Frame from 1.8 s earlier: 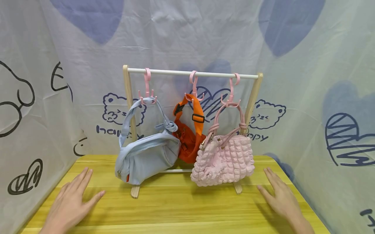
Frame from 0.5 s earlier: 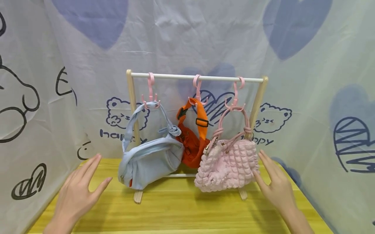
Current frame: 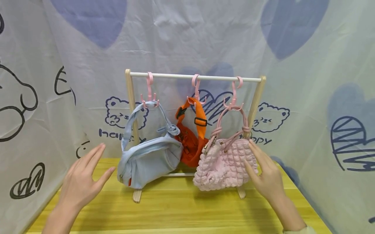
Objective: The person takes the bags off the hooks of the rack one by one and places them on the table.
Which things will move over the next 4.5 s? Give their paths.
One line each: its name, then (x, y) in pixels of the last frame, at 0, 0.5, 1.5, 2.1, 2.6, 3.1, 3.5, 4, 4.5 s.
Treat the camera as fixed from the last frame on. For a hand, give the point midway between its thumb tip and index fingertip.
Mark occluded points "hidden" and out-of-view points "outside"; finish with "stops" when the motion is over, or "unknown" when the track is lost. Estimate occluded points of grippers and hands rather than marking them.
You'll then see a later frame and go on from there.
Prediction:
left hand: (114, 154) (117, 146) (129, 127) (139, 109) (149, 95) (153, 84) (154, 82) (152, 79) (151, 79)
right hand: (243, 151) (232, 143) (204, 133) (191, 130) (180, 124) (172, 118) (168, 116) (165, 111) (160, 108)

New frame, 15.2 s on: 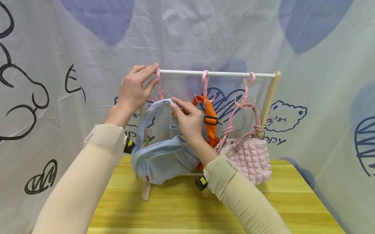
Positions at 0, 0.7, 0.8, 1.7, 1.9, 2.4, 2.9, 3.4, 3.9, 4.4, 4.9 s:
light blue shoulder bag: (165, 159) (165, 158) (165, 158) (170, 156) (171, 156) (172, 157) (170, 162) (166, 168) (166, 172) (164, 171) (161, 173)
left hand: (158, 74) (145, 87) (144, 91) (147, 129) (147, 135) (150, 145) (147, 149) (141, 150) stops
right hand: (171, 102) (177, 101) (179, 101) (190, 102) (193, 103) (196, 105) (191, 110) (185, 118) (189, 131) (185, 150) (176, 159)

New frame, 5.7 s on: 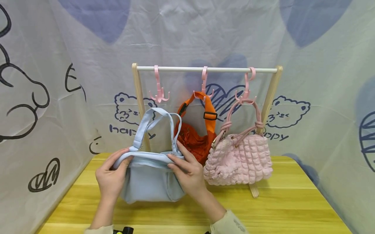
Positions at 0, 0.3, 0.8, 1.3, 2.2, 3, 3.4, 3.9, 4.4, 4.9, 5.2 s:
light blue shoulder bag: (151, 176) (142, 180) (126, 186) (111, 192) (103, 194) (106, 195) (109, 197) (111, 197) (111, 197) (107, 198) (107, 198)
left hand: (132, 152) (124, 154) (111, 158) (98, 161) (96, 157) (104, 162) (106, 167) (107, 168) (107, 165) (113, 160) (120, 155)
right hand: (168, 158) (162, 161) (149, 166) (135, 169) (130, 167) (137, 171) (136, 175) (137, 175) (138, 179) (147, 177) (153, 176)

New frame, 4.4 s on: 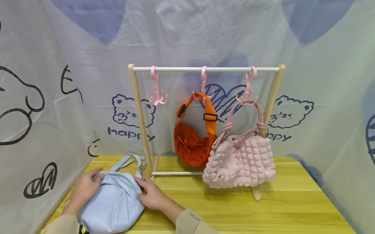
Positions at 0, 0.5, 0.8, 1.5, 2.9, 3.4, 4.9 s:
left hand: (106, 168) (112, 163) (118, 158) (134, 145) (180, 111) (187, 102) (195, 97)
right hand: (138, 182) (146, 180) (152, 179) (183, 161) (220, 95) (208, 83) (199, 75)

